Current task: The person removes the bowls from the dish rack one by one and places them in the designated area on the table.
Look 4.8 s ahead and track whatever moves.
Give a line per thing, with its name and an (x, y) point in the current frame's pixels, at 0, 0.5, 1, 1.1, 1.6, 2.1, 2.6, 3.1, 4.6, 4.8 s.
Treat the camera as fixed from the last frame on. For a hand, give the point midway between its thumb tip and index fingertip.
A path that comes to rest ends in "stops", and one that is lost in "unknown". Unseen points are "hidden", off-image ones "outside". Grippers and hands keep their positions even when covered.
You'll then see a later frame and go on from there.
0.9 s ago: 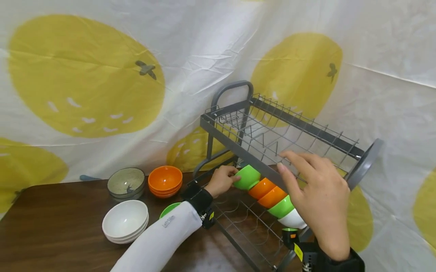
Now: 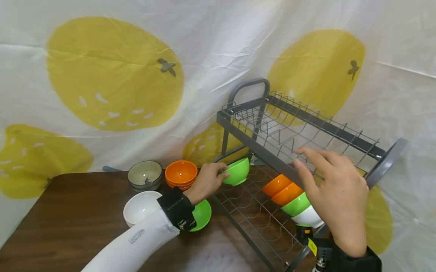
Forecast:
green bowl: (236, 172) (212, 177) (191, 191) (189, 195) (190, 207) stops
left hand: (226, 170) (207, 182) (191, 202) (190, 206) (186, 216) (185, 220) (189, 217) (210, 200) (265, 180) (265, 181)

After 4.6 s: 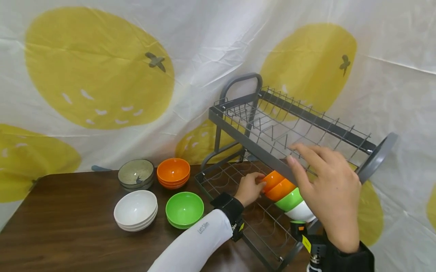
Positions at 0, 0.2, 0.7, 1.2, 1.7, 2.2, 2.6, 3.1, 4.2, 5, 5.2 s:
orange bowl: (272, 181) (272, 180) (270, 178) (253, 173) (209, 164) (178, 160) (174, 163) (171, 167) (159, 172) stops
left hand: (259, 176) (259, 177) (257, 176) (241, 172) (203, 170) (178, 168) (174, 168) (172, 171) (197, 171) (255, 184) (262, 188)

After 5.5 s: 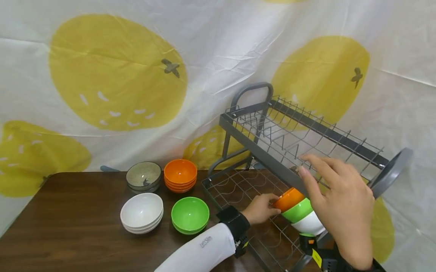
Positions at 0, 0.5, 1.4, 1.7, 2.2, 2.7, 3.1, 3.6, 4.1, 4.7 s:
orange bowl: (289, 199) (288, 199) (221, 175) (206, 171) (190, 166) (184, 165) (183, 167) stops
left hand: (272, 199) (271, 197) (211, 183) (199, 180) (185, 175) (180, 173) (178, 174) (175, 178) (176, 179) (214, 181)

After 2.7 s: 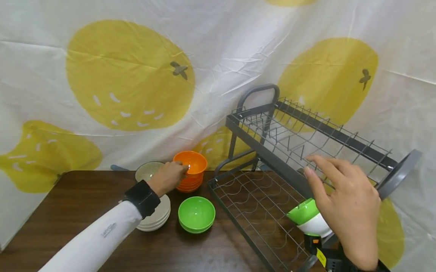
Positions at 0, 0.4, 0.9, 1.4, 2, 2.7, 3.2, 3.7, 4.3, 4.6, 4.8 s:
left hand: (187, 172) (185, 173) (182, 177) (183, 178) (220, 181) (261, 190) (281, 202) (291, 209) (289, 206) (284, 200) (281, 198)

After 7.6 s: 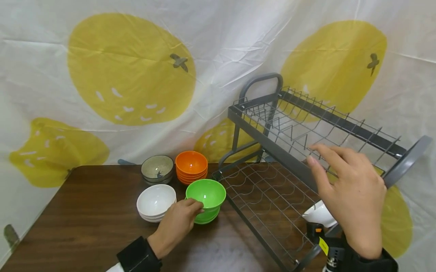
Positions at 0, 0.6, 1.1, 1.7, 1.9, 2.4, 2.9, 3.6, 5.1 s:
white bowl: (319, 215) (319, 215) (319, 215) (319, 215) (319, 215) (319, 215) (319, 215) (320, 213) (305, 203)

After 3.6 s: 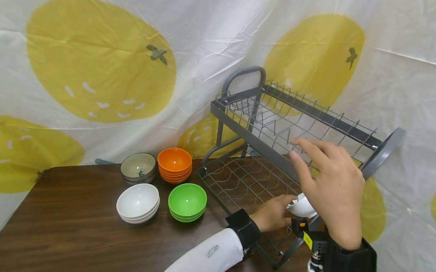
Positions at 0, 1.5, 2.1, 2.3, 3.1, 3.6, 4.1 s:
white bowl: (302, 206) (288, 198) (261, 189) (250, 186) (182, 179) (140, 190) (130, 199)
left hand: (285, 203) (271, 193) (246, 189) (236, 189) (175, 186) (140, 197) (132, 207)

